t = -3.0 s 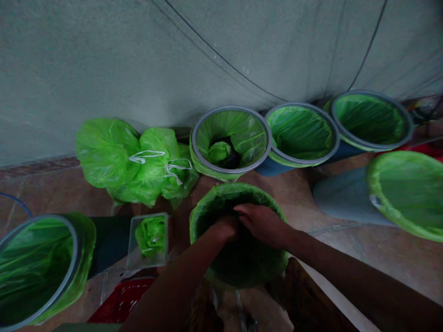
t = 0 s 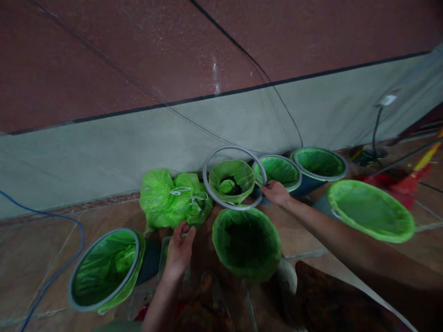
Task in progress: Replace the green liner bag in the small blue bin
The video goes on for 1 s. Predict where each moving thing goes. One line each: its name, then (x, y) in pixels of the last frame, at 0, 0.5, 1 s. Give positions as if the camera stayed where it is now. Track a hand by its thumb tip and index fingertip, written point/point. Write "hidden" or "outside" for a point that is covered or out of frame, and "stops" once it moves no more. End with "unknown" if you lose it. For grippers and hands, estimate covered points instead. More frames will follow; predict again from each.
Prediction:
gray plastic bin ring: (235, 178) (251, 237) (248, 239)
left hand: (193, 227)/(187, 221) (219, 231)/(224, 232) (221, 229)/(219, 229)
right hand: (262, 189)/(262, 194) (286, 243)/(285, 242) (280, 240)/(281, 239)

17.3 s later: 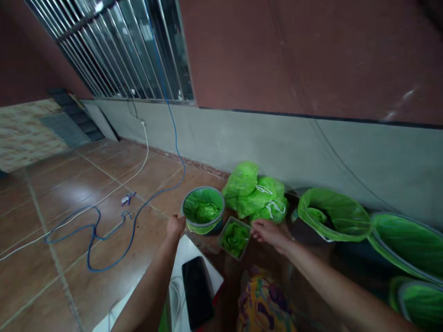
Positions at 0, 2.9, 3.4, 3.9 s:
right hand: (253, 225)/(251, 228) outside unknown

